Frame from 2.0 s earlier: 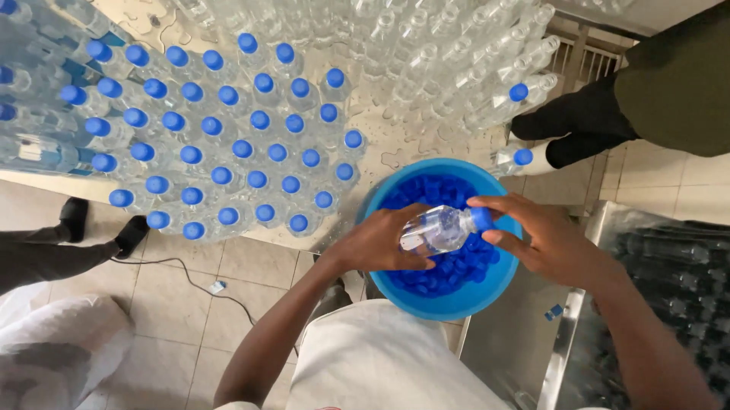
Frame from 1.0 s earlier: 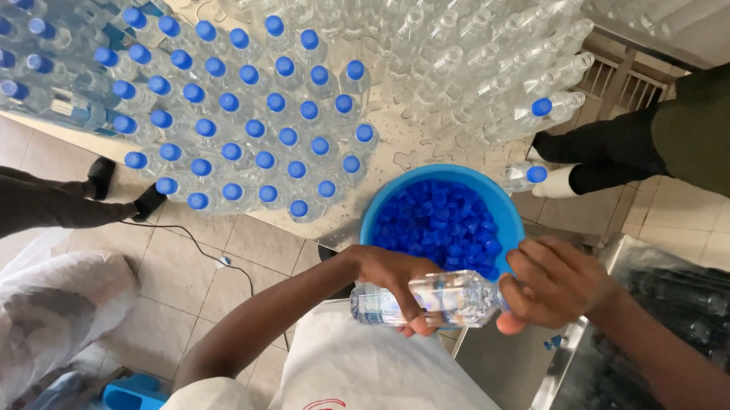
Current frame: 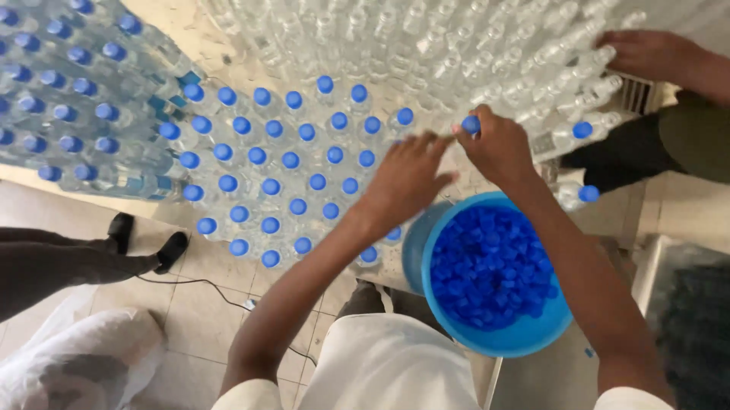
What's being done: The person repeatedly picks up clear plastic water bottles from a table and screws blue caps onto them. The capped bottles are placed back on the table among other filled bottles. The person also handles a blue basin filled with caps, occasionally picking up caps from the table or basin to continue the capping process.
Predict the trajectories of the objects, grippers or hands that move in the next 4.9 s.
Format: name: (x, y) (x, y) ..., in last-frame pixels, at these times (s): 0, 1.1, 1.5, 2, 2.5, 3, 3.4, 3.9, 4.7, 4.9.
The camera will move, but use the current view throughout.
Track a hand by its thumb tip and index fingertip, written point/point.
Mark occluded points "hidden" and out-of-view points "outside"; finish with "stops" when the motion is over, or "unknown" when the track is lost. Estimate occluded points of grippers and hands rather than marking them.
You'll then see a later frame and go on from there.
clear water bottle with blue cap: (459, 137) (444, 151) stops
clear water bottle with blue cap: (567, 196) (624, 222) (504, 218) (504, 220) (521, 259) (538, 356) (501, 240) (455, 176) (440, 168) (440, 168)
clear water bottle with blue cap: (554, 141) (554, 141) (554, 141) (554, 141) (554, 141) (554, 141) (554, 141) (554, 141) (606, 153) (581, 211)
left hand: (455, 179)/(454, 135) (563, 274)/(565, 208) (522, 220)/(512, 209) (517, 234)/(511, 212) (526, 286)/(538, 252) (498, 359)/(526, 382) (500, 237)/(515, 217) (493, 244)/(473, 199) (532, 243)/(526, 199) (579, 257)/(572, 166)
right hand: (459, 128)/(475, 119) (618, 234)/(645, 212) (617, 167)/(600, 157) (558, 172)/(542, 145) (579, 240)/(570, 200) outside/(627, 366) (543, 220)/(544, 238) (452, 168)/(464, 156) (610, 152)/(635, 137) (606, 213)/(613, 184)

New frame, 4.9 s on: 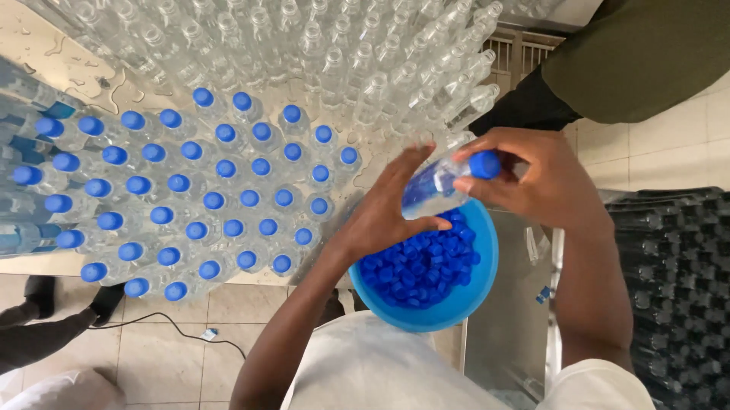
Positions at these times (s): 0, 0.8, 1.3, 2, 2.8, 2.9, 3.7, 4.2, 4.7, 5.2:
clear water bottle with blue cap: (443, 186) (382, 228) (384, 277) (394, 317) (402, 184) (381, 185) (344, 207) stops
handful of blue caps: hidden hidden hidden hidden hidden hidden hidden (404, 234) (406, 246) (394, 252)
blue bottle cap: hidden hidden hidden hidden hidden hidden hidden (416, 227) (452, 176) (438, 124)
left hand: (454, 229)/(433, 144) (400, 227)/(406, 218) (370, 299)/(407, 289) (377, 344)/(414, 347) (401, 245)/(377, 183) (378, 258)/(364, 209) (417, 205)/(399, 195) (407, 215)/(410, 215) (418, 226)/(420, 226) (402, 235)/(404, 231)
right hand: (457, 185)/(459, 156) (408, 166)/(398, 156) (444, 243)/(422, 219) (451, 295)/(468, 287) (403, 183)/(417, 167) (380, 179)/(395, 167) (413, 223)/(431, 199) (412, 233)/(415, 214) (439, 186)/(448, 163) (438, 116)/(436, 116)

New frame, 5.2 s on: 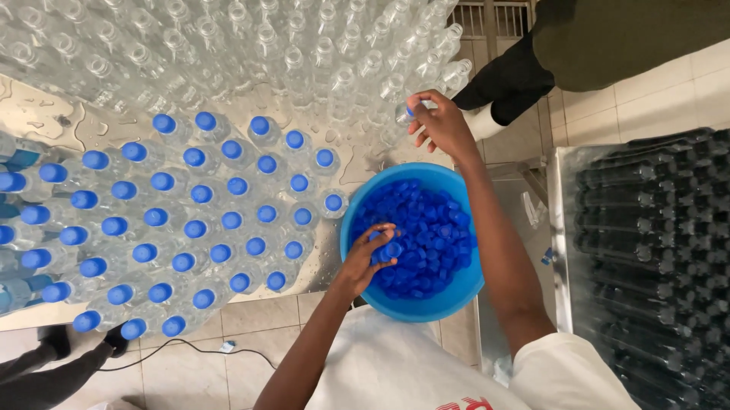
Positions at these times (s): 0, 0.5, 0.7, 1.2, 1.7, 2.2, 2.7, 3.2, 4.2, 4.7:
blue basin of caps: (417, 243) (417, 243) (417, 243) (460, 264) (363, 187) (126, 231) (172, 232) stops
handful of blue caps: (387, 248) (392, 247) (393, 248) (361, 270) (360, 272) (358, 274) (411, 226) (434, 245) (436, 224) (466, 229)
blue bottle cap: hidden hidden hidden hidden hidden hidden (424, 216) (463, 105) (443, 119) (443, 122)
left hand: (392, 230)/(395, 225) (398, 228)/(400, 224) (400, 233)/(402, 228) (358, 253)/(370, 237) (343, 299)/(353, 279) (365, 259)/(367, 248) (408, 211)/(404, 201) (428, 235)/(420, 229) (433, 211)/(423, 200) (468, 211)/(453, 193)
right hand: (410, 104)/(408, 103) (413, 99)/(406, 100) (458, 176)/(472, 164) (516, 276)/(524, 271) (453, 215)/(460, 216) (242, 228)/(268, 200) (428, 216)/(423, 203) (460, 116)/(461, 96) (446, 119)/(436, 113) (483, 209)/(462, 195)

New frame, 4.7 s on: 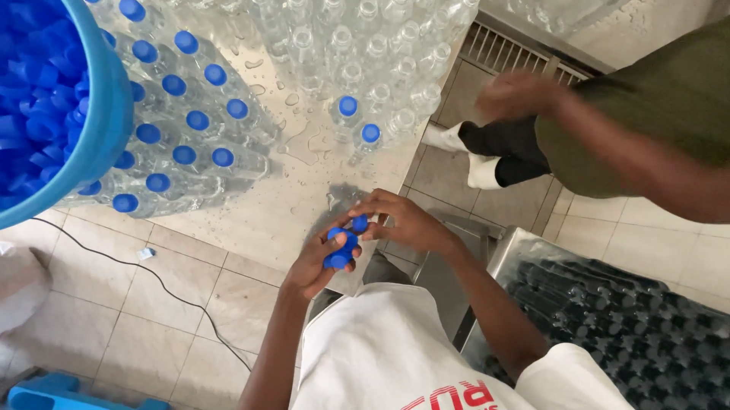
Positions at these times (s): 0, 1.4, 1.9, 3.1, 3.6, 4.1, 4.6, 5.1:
handful of blue caps: (341, 248) (356, 228) (354, 228) (337, 218) (338, 236) (328, 274) (321, 256) (332, 241)
blue bottle cap: (360, 223) (403, 117) stops
blue bottle cap: hidden (364, 206) (447, 91) (421, 90) (430, 89) stops
blue bottle cap: hidden hidden hidden hidden hidden (347, 228) (381, 156) (380, 161)
left hand: (347, 231)/(355, 208) (353, 201)/(363, 204) (346, 200)/(356, 206) (325, 192)/(344, 200) (323, 203)/(350, 217) (320, 236)/(349, 259) (326, 235)/(337, 232) (332, 213)/(344, 217)
right hand: (360, 236)/(352, 213) (364, 205)/(360, 186) (439, 102)/(451, 77) (422, 87)/(420, 82) (444, 126)/(429, 109) (345, 233)/(342, 216) (377, 157)/(379, 142) (380, 147)/(371, 147)

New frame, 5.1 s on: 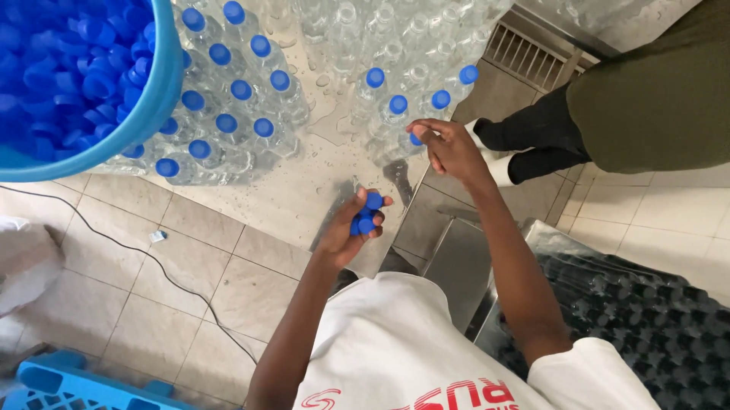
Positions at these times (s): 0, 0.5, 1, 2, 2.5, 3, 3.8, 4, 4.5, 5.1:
handful of blue caps: (365, 215) (378, 216) (363, 216) (288, 224) (204, 224) (135, 227) outside outside outside outside
blue bottle cap: (374, 200) (389, 202) (419, 68) (411, 64) (418, 69) (399, 65) (421, 71) (349, 24) outside hidden
left hand: (367, 187)/(377, 192) (373, 181)/(388, 191) (354, 184)/(363, 196) (287, 190)/(292, 203) (215, 195)/(215, 206) (169, 217)/(157, 223) outside outside outside outside
right hand: (419, 124)/(408, 124) (382, 199)/(377, 176) (407, 78)/(410, 62) (406, 63)/(414, 58) (418, 61)/(425, 70) (398, 57)/(408, 63) (427, 66)/(442, 64) outside outside outside

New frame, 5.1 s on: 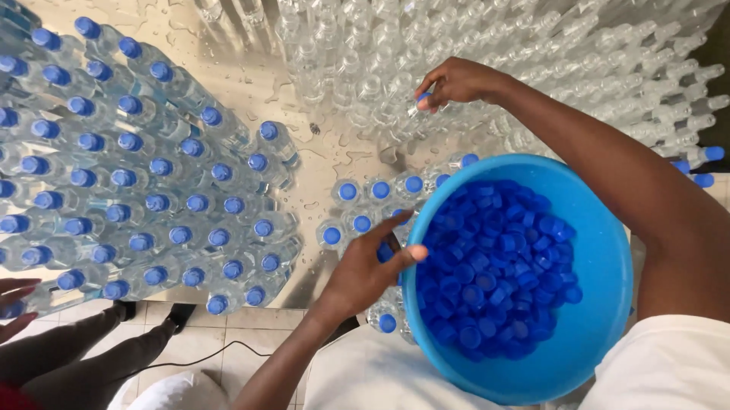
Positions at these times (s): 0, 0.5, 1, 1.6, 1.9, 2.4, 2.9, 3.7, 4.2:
handful of blue caps: (387, 248) (364, 200) (351, 193) (335, 195) (330, 191) (318, 203) (326, 231) (306, 212) (298, 220)
blue bottle cap: hidden (366, 173) (371, 91) (370, 90) (367, 85) stops
blue bottle cap: hidden hidden hidden hidden hidden (305, 96) (306, 49) (289, 40) (289, 40)
blue bottle cap: hidden hidden hidden hidden hidden hidden hidden (288, 191) (265, 32)
left hand: (416, 247)/(409, 212) (358, 166)/(355, 149) (343, 147)/(338, 131) (328, 174)/(346, 171) (315, 165)/(338, 156) (307, 175)/(304, 156) (335, 210)/(336, 193) (292, 188)/(298, 164) (268, 186)/(295, 171)
right hand: (418, 109)/(416, 101) (396, 125)/(390, 100) (373, 109)/(363, 92) (364, 87)/(364, 86) (353, 84)/(363, 81) (311, 118)/(299, 96) (297, 41)/(306, 42) (290, 89)/(294, 84) (277, 58)/(271, 37)

